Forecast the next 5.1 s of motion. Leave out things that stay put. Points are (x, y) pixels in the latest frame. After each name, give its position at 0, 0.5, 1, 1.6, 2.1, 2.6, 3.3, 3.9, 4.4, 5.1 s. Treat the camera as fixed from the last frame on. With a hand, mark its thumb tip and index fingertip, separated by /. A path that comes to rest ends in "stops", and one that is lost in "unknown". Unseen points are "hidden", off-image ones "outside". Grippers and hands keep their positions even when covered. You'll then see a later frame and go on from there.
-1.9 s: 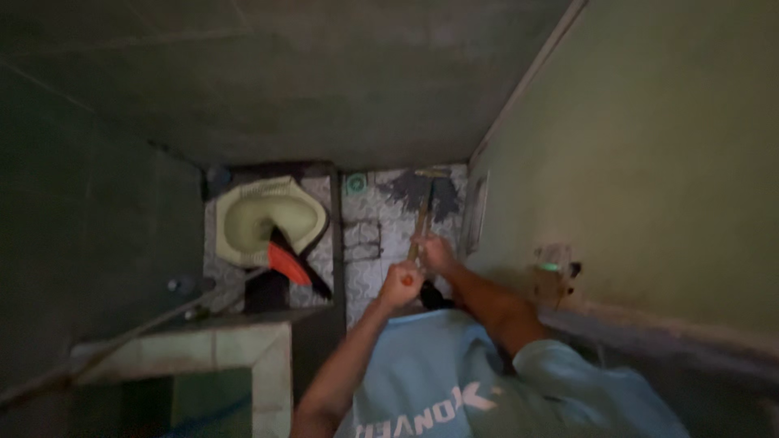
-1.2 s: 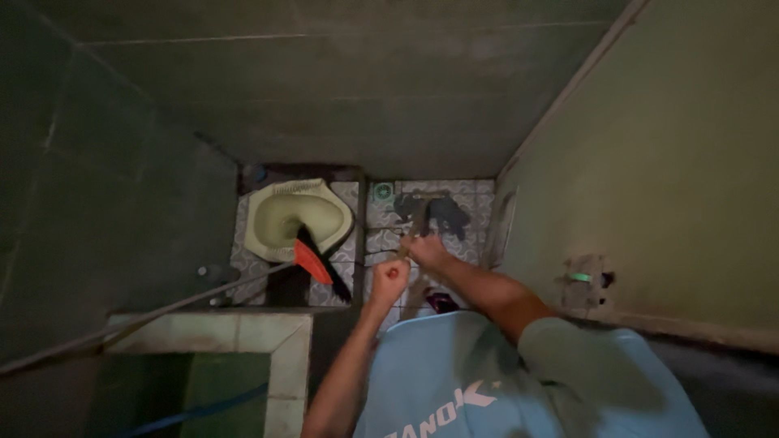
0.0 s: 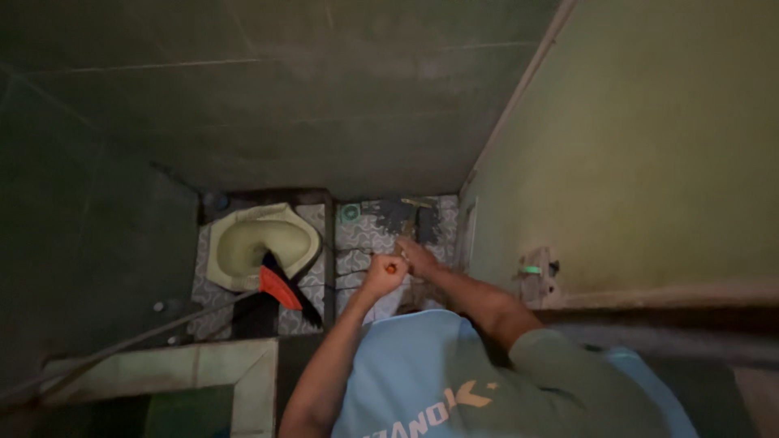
grey string mop with long handle: (410, 221) (388, 225) (385, 209) (379, 195) (383, 210) (394, 211) (390, 190) (388, 192) (401, 205) (435, 196)
left hand: (404, 263)/(403, 268) (372, 239)/(370, 250) (385, 247)/(377, 258) (376, 247)/(368, 254) (370, 251)/(371, 255) (372, 257)/(373, 265) (363, 229)/(369, 226) (369, 243)/(370, 249) (380, 235)/(382, 235) (420, 242)/(420, 244)
right hand: (393, 256)/(391, 234) (379, 250)/(373, 243) (379, 246)/(375, 232) (380, 228)/(378, 227) (367, 228)/(372, 232) (372, 238)/(377, 241) (372, 211)/(370, 217) (372, 224)/(370, 228) (390, 219)/(386, 225) (421, 219)/(416, 231)

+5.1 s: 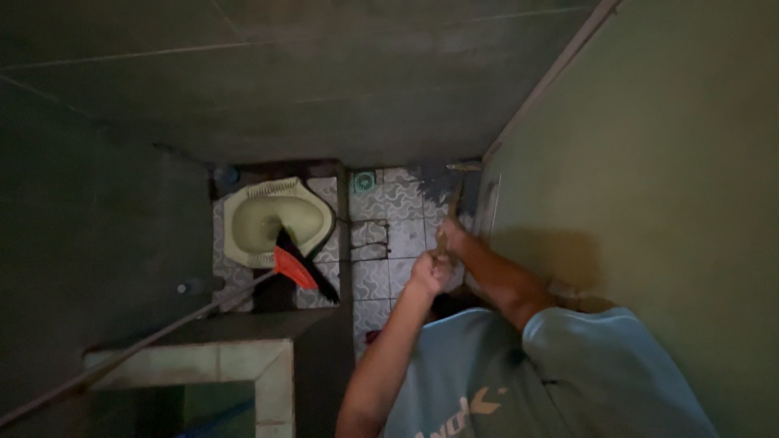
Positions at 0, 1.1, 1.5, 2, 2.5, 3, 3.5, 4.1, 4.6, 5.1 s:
grey string mop with long handle: (456, 196) (402, 205) (420, 208) (434, 216) (457, 208) (449, 217) (431, 225) (421, 212) (421, 222) (410, 230)
left hand: (441, 251)/(440, 254) (413, 256)/(419, 255) (429, 263)/(432, 267) (428, 257)/(430, 259) (452, 245)/(454, 248) (425, 246)/(425, 250) (406, 250)/(404, 255) (408, 240)/(402, 244) (407, 259)/(405, 261) (413, 259)/(407, 264)
right hand: (440, 218)/(435, 231) (403, 223)/(403, 228) (420, 229)/(417, 235) (421, 229)/(422, 234) (441, 219)/(436, 226) (434, 247)/(429, 231) (411, 249)/(406, 242) (405, 245)/(397, 229) (409, 262)/(399, 248) (409, 257)/(398, 244)

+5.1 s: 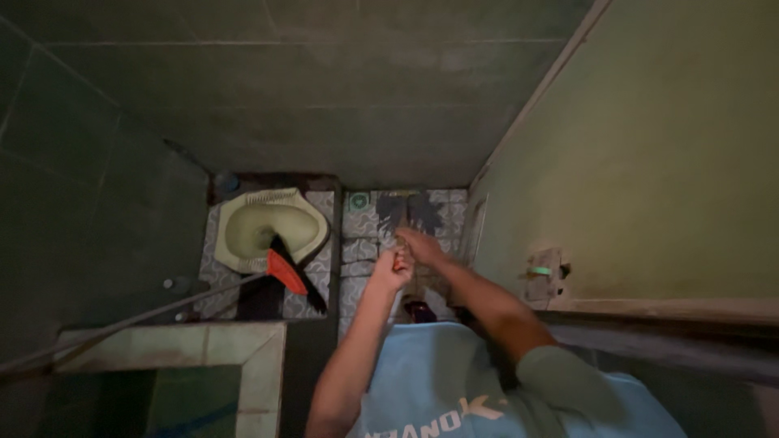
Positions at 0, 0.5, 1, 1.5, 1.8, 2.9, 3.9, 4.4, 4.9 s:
grey string mop with long handle: (404, 215) (416, 226) (439, 225) (442, 221) (447, 206) (414, 219) (416, 221) (405, 207) (405, 208)
left hand: (405, 244)/(399, 248) (393, 262)/(386, 267) (421, 272)/(413, 275) (414, 259)/(404, 265) (428, 255)/(421, 259) (395, 243)/(389, 246) (404, 251)/(404, 251) (397, 245)/(396, 245) (389, 258)/(391, 259)
right hand: (401, 239)/(392, 227) (401, 261)/(399, 254) (424, 266)/(421, 249) (423, 256)/(421, 245) (431, 250)/(431, 235) (398, 240)/(399, 236) (399, 227)/(406, 236) (394, 220)/(398, 227) (394, 230)/(393, 235)

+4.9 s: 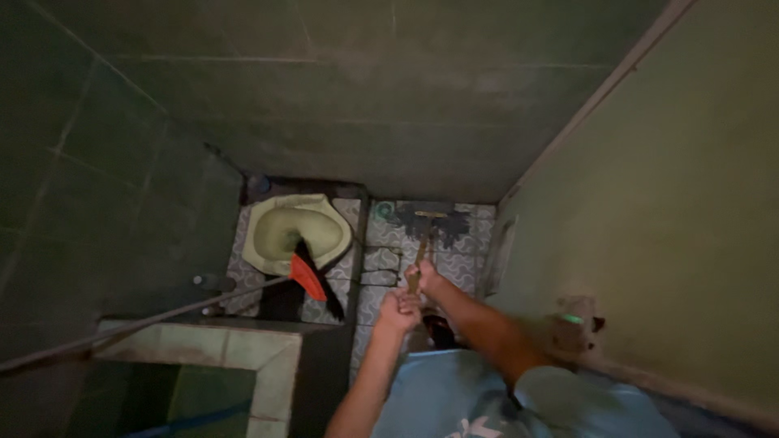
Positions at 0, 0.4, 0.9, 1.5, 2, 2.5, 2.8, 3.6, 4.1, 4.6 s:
left hand: (408, 286)/(410, 288) (416, 286)/(414, 285) (420, 253)/(418, 258) (408, 275)/(415, 276) (414, 273)/(410, 276) (419, 273)/(417, 279) (398, 278)/(402, 276) (424, 281)/(421, 275) (425, 294)/(417, 290) (428, 288)/(413, 299)
right hand: (416, 255)/(414, 261) (418, 262)/(419, 270) (412, 240)/(421, 245) (416, 250)/(412, 254) (414, 254)/(417, 257) (414, 252)/(411, 254) (413, 261)/(405, 249) (418, 260)/(413, 244) (419, 279)/(413, 268) (417, 281)/(414, 265)

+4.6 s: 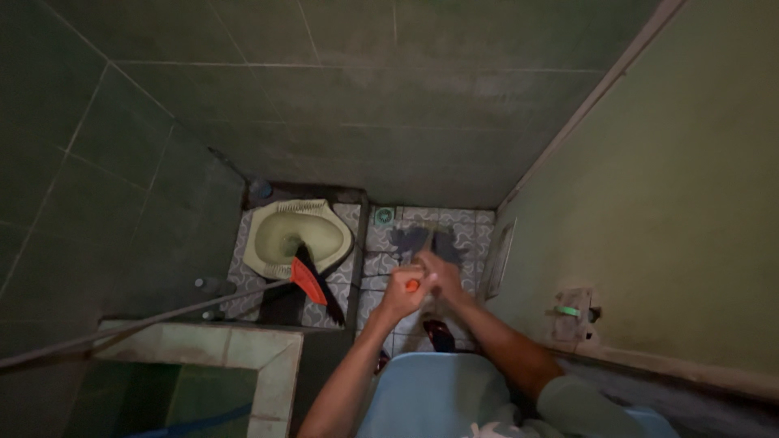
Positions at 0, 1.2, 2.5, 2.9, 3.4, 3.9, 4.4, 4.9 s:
grey string mop with long handle: (428, 241) (418, 230) (422, 239) (422, 240) (428, 252) (426, 235) (417, 258) (427, 235)
left hand: (432, 278)/(417, 288) (429, 291)/(420, 297) (420, 281)/(412, 290) (423, 294)/(415, 300) (416, 275)/(407, 285) (430, 320)/(423, 322) (416, 279)/(401, 289) (433, 286)/(422, 293)
right hand: (419, 273)/(418, 258) (407, 260)/(408, 258) (417, 277)/(407, 260) (411, 274)/(404, 256) (415, 276)/(406, 262) (424, 280)/(414, 267) (417, 281)/(409, 267) (424, 268)/(418, 249)

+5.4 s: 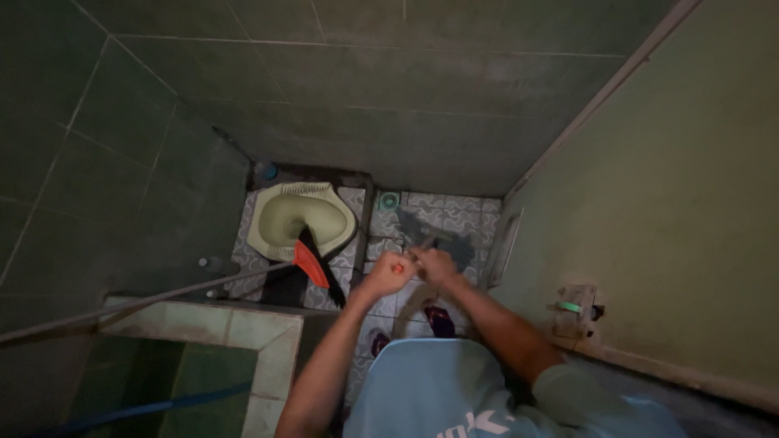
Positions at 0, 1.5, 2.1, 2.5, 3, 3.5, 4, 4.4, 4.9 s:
grey string mop with long handle: (430, 242) (428, 224) (429, 242) (425, 222) (430, 234) (424, 227) (424, 220) (425, 235) (423, 229)
left hand: (413, 267)/(403, 275) (436, 282)/(429, 288) (425, 272)/(421, 278) (435, 288)/(422, 295) (429, 280)/(419, 286) (428, 273)/(419, 281) (425, 271)/(412, 278) (422, 264)/(407, 273) (427, 268)/(411, 275)
right hand: (419, 268)/(411, 253) (427, 261)/(419, 247) (418, 272)/(417, 257) (419, 266)/(411, 246) (416, 273)/(415, 246) (418, 275)/(414, 249) (416, 257)/(414, 244) (420, 268)/(414, 249) (424, 257)/(416, 238)

